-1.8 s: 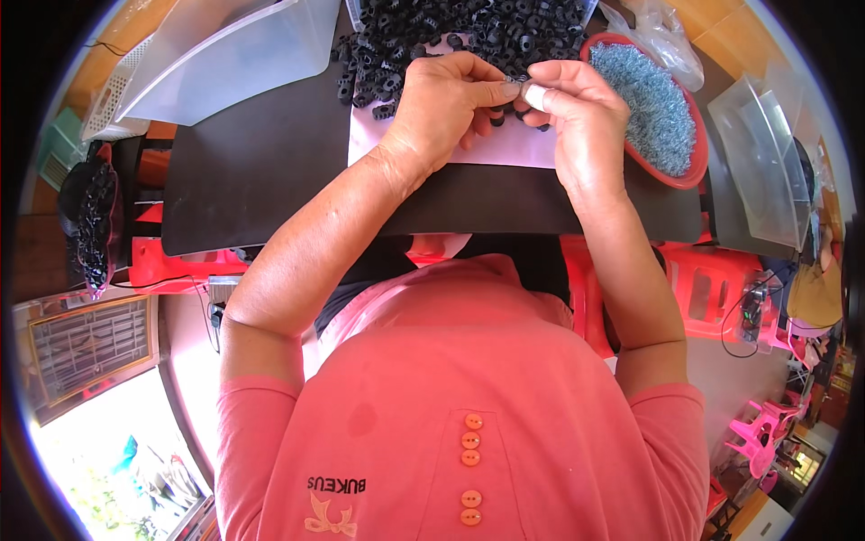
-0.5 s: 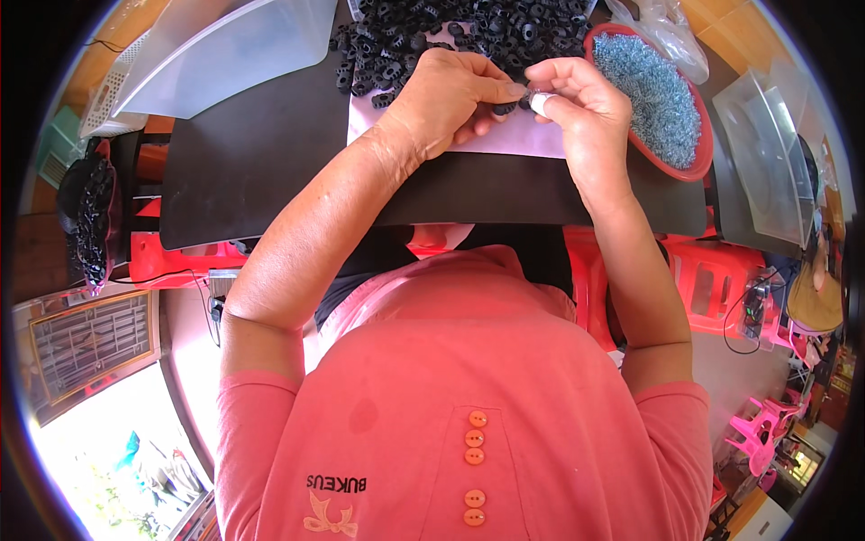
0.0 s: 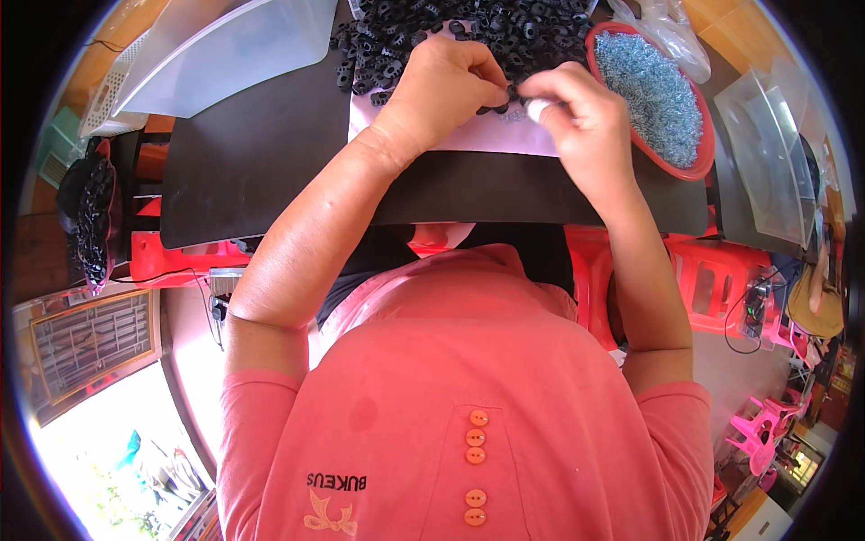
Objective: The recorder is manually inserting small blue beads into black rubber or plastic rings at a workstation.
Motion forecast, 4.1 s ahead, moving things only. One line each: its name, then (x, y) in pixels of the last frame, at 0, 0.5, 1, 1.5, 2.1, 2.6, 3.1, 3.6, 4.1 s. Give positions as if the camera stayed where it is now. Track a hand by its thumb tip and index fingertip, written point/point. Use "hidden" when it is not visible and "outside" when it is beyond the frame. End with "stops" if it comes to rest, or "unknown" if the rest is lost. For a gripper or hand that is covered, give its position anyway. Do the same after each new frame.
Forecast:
black plastic ring: hidden hidden hidden hidden hidden (484, 99) (484, 99) (506, 109) (540, 103)
small bluish metal pin: hidden hidden hidden hidden hidden hidden (547, 140) (547, 140) (567, 143)
left hand: (498, 94)/(497, 89) (503, 109)/(508, 100) (509, 99)/(511, 91) (519, 94)/(520, 86) (505, 104)/(507, 89) (463, 105)/(462, 89) (467, 102)/(469, 95) (500, 104)/(508, 101) (531, 99)/(538, 97)
right hand: (541, 108)/(528, 94) (549, 110)/(545, 104) (537, 95)/(530, 82) (537, 91)/(532, 72) (550, 131)/(541, 122) (558, 149)/(541, 137) (559, 149)/(545, 132) (560, 143)/(553, 127) (577, 152)/(569, 139)

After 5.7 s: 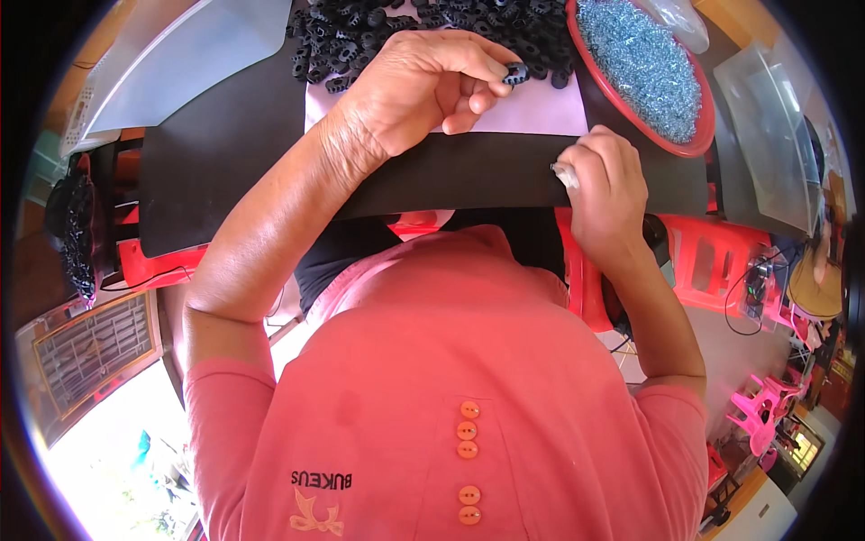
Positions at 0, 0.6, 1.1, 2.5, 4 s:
small bluish metal pin: (554, 168) (560, 189) (560, 193) (578, 161) hidden
left hand: (489, 61)/(511, 60) (487, 62)/(509, 61) (479, 63)/(499, 61) (517, 126)/(535, 117) (510, 145)/(529, 137)
right hand: (566, 172)/(567, 153) (572, 191)/(569, 171) (551, 199)/(562, 179) (582, 170)/(578, 145) (561, 167)/(572, 163)

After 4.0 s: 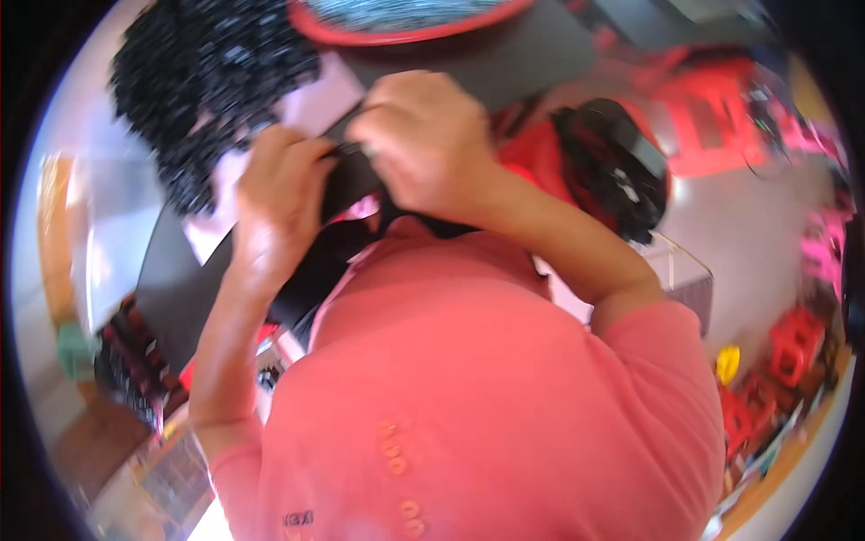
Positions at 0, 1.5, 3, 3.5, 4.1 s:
small bluish metal pin: hidden (369, 135) (263, 101) hidden hidden
left hand: (326, 163)/(327, 148) (283, 147)/(275, 139) (269, 132)/(262, 118) (252, 127)/(263, 121) (159, 129)/(168, 125)
right hand: (377, 148)/(377, 138) (390, 131)/(377, 118) (274, 97)/(270, 93) (244, 122)/(240, 116) (217, 78)/(212, 82)

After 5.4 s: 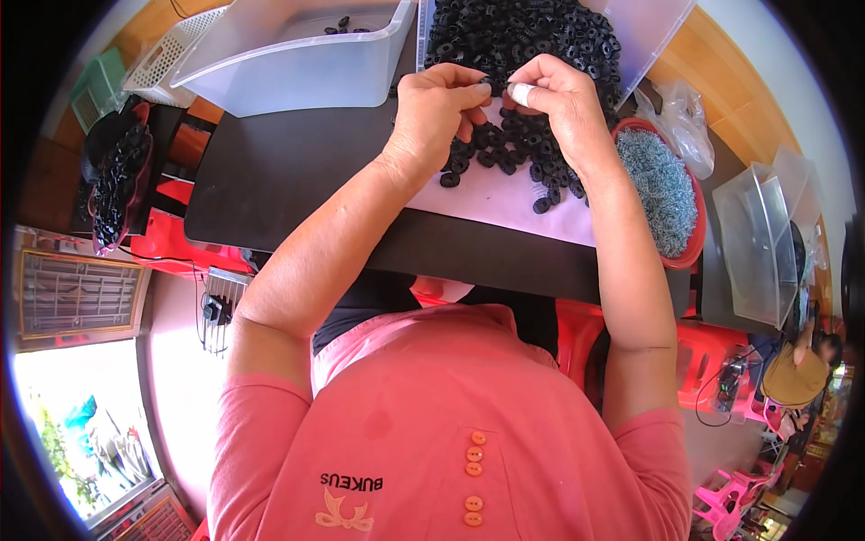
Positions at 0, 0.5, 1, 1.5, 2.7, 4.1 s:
black plastic ring: (487, 84) (497, 95) (484, 74) (481, 73) (467, 70) (511, 108)
left hand: (485, 84)/(486, 84) (500, 99)/(500, 98) (480, 77)/(486, 80) (483, 78)/(485, 82) (459, 68)/(473, 74) (509, 111)/(510, 111)
right hand: (513, 90)/(512, 89) (512, 97)/(504, 88) (479, 199)/(476, 190) (465, 195)/(468, 188) (450, 139)/(451, 130) (524, 108)/(519, 104)

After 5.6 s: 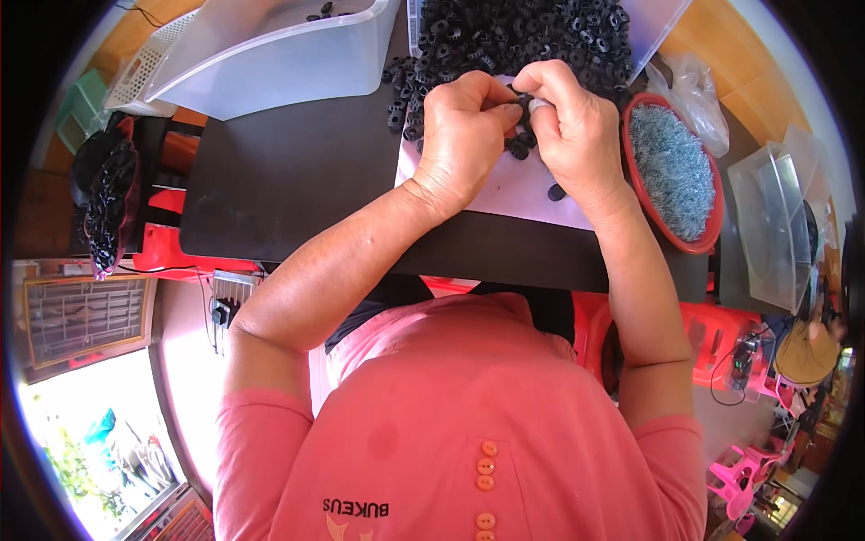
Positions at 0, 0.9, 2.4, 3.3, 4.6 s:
black plastic ring: (523, 101) (516, 84) hidden hidden hidden
left hand: (517, 109)/(513, 106) (507, 79)/(509, 84) (547, 199)/(542, 180) (559, 219)/(558, 207) (556, 133)/(549, 127)
right hand: (536, 100)/(525, 83) (522, 99)/(531, 54) (639, 184)/(638, 171) (585, 134)/(574, 127) (570, 191)/(566, 182)

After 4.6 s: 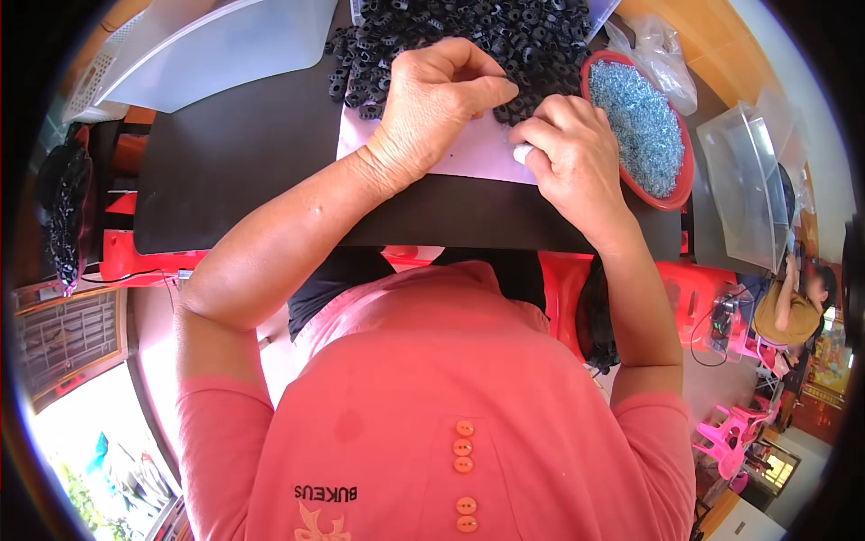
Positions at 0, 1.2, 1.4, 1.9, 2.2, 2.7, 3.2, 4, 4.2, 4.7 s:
black plastic ring: (514, 83) (517, 105) (525, 117) (529, 121) (527, 114) (524, 110) (516, 93) (504, 66) (514, 81) (528, 100)
small bluish metal pin: hidden (541, 168) (546, 157) (558, 131) (534, 103) (532, 108) hidden hidden hidden (541, 101)
left hand: (508, 87)/(500, 82) (513, 109)/(508, 100) (518, 124)/(517, 110) (521, 129)/(521, 115) (521, 121)/(520, 115) (520, 115)/(517, 112) (520, 83)/(520, 84) (498, 71)/(496, 70) (512, 88)/(508, 84) (522, 104)/(520, 98)
right hand: (528, 149)/(523, 140) (558, 182)/(552, 166) (558, 177)/(546, 159) (574, 144)/(563, 118) (543, 112)/(537, 85) (544, 112)/(544, 94) (522, 173)/(511, 160) (432, 222)/(427, 212) (436, 280)/(431, 278) (565, 108)/(553, 95)

